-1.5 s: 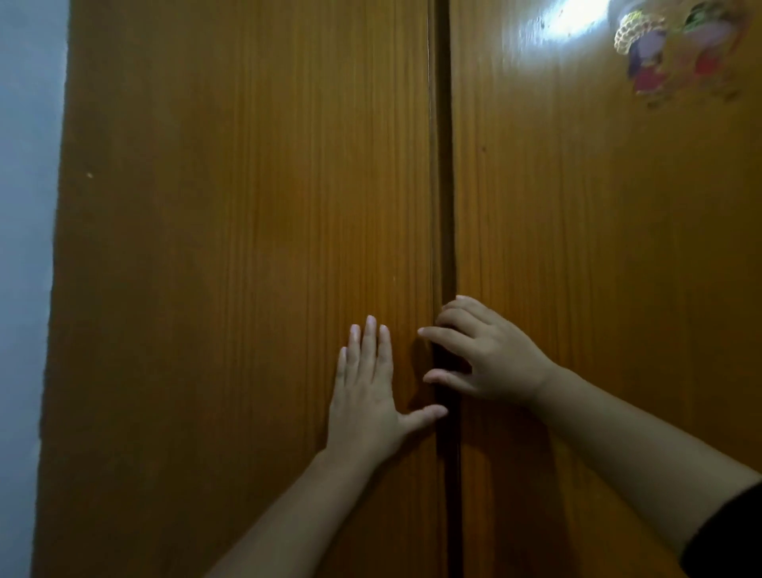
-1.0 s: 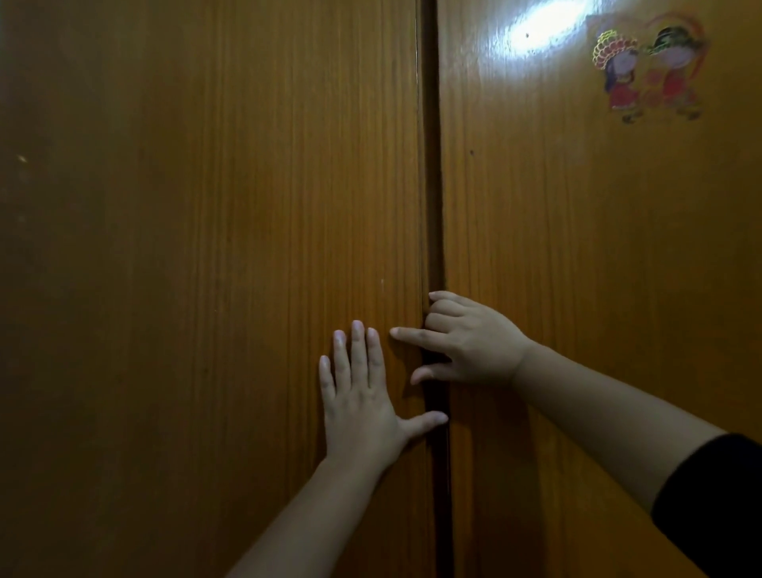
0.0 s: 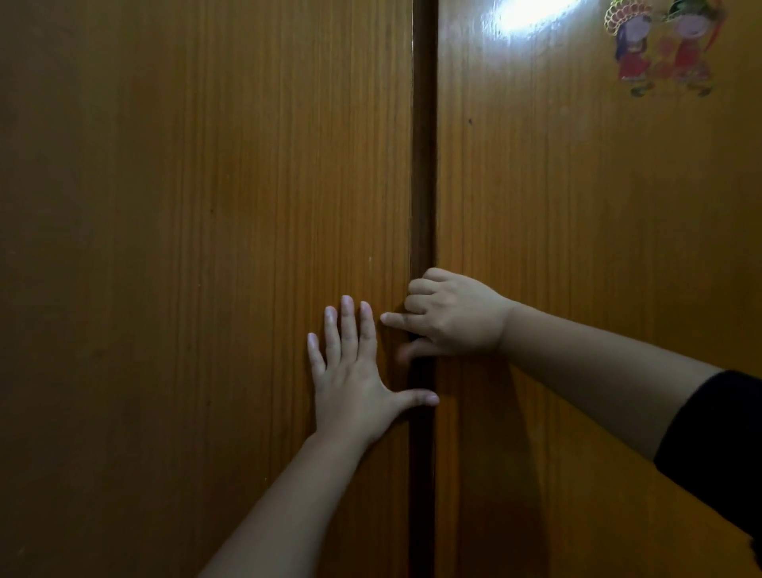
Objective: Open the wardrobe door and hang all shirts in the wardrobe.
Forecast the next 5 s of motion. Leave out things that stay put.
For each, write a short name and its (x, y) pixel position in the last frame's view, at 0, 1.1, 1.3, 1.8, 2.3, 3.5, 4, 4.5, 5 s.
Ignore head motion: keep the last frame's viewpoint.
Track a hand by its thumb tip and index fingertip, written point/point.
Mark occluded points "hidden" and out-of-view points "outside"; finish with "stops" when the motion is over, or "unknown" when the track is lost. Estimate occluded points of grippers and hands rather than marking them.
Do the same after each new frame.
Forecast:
wooden wardrobe door with sticker: (607, 262) (715, 263) outside hidden hidden hidden hidden hidden hidden
left hand: (441, 388)/(355, 297) (548, 480)/(454, 301) (661, 566)/(538, 303) unknown
right hand: (398, 347)/(381, 307) (455, 360)/(448, 294) (529, 380)/(510, 292) unknown

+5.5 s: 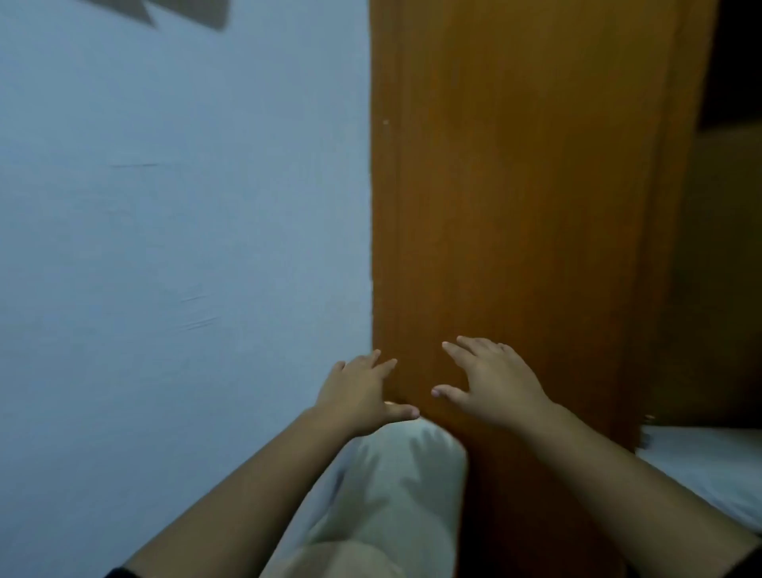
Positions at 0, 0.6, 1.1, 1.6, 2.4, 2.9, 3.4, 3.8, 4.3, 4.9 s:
left hand: (422, 408)/(396, 352) outside unknown
right hand: (424, 380)/(439, 330) outside unknown

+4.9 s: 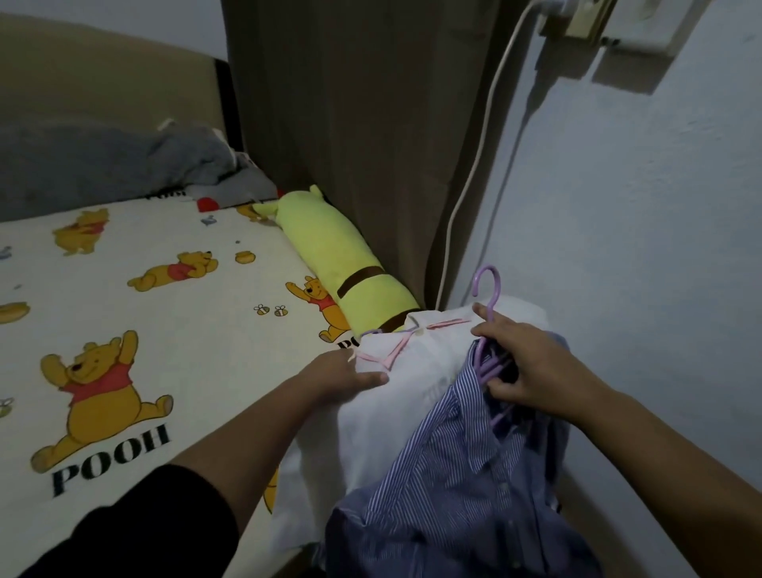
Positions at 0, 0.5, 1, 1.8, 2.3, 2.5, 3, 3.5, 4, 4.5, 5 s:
blue striped shirt on hanger: (476, 501) (477, 476) (527, 420) (666, 395) outside outside hidden hidden hidden hidden hidden
white shirt with pink-trimmed collar on hanger: (381, 417) (375, 389) (541, 232) outside (581, 156) (611, 175) outside hidden hidden hidden hidden
left hand: (387, 374)/(358, 352) (412, 332)/(366, 286) (509, 288)/(490, 224) (605, 193)/(630, 125) outside outside unknown
right hand: (488, 385)/(469, 334) (511, 360)/(501, 311) (572, 285)/(598, 214) outside outside unknown

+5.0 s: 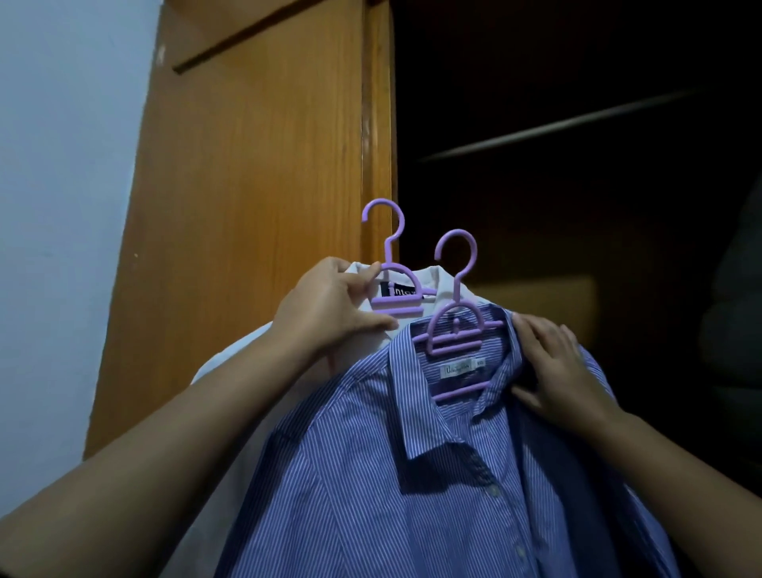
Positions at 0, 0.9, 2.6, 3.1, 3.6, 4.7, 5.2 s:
blue striped shirt on hanger: (464, 471) (549, 412) (564, 291) (569, 291) (575, 291) (674, 197) (674, 197)
white shirt with pink-trimmed collar on hanger: (262, 435) (339, 407) hidden hidden (433, 327) (447, 367) (512, 344)
left hand: (394, 315)/(383, 266) (385, 273)/(379, 239) unknown
right hand: (508, 393)/(509, 312) (598, 328)/(586, 248) (565, 198)/(589, 154) unknown

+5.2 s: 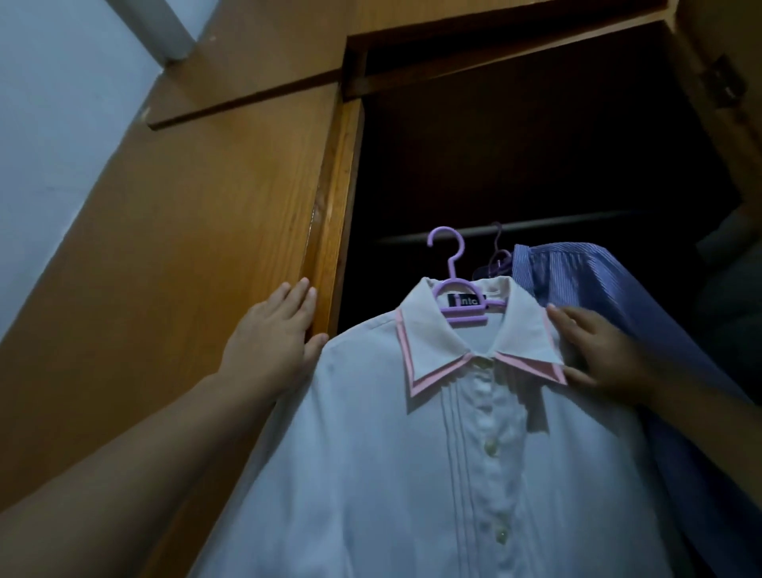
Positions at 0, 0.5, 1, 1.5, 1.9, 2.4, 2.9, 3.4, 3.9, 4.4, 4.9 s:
white shirt with pink-trimmed collar on hanger: (458, 453) (489, 438) (449, 408) (458, 382) (493, 385) (494, 416) (503, 434) (503, 434) hidden hidden hidden
left hand: (330, 324)/(316, 277) (335, 333)/(307, 279) (332, 344)/(301, 277) (331, 348)/(299, 274) (331, 351)/(298, 276) (341, 355)/(298, 282) (270, 430)/(254, 349) outside unknown
right hand: (543, 363)/(558, 322) (558, 347)/(566, 290) (487, 325)/(506, 285) (489, 273)/(490, 256) (513, 288)/(518, 262) (497, 314)/(517, 270) (356, 395)/(373, 351) outside unknown

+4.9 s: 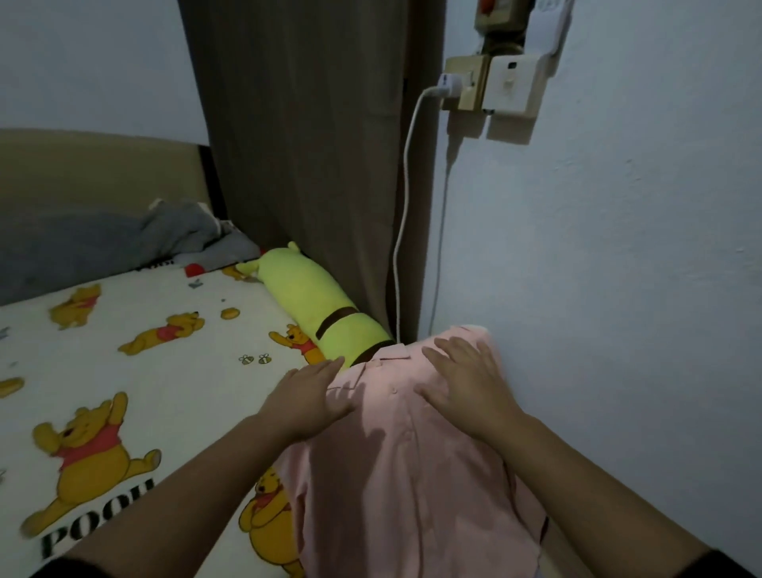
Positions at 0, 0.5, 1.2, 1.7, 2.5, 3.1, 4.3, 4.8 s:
pink shirt on hanger: (405, 471) (384, 455) (395, 441) (391, 421) (467, 447) (460, 465) (424, 427) (473, 369)
white shirt with navy trim on hanger: hidden hidden hidden hidden hidden (411, 364) (384, 316) (463, 234)
left hand: (360, 397)/(343, 348) (355, 396)/(335, 374) (354, 387)/(317, 348) (362, 388)/(330, 340) (459, 382)/(454, 318) (379, 345)/(364, 335) (390, 324)/(375, 294) (464, 262)/(462, 197)
right hand: (413, 379)/(419, 340) (376, 380)/(381, 353) (380, 372)/(380, 347) (385, 309)/(403, 252) (537, 321)/(543, 252) (473, 354)/(480, 285) (440, 309)/(455, 243) (530, 231)/(596, 144)

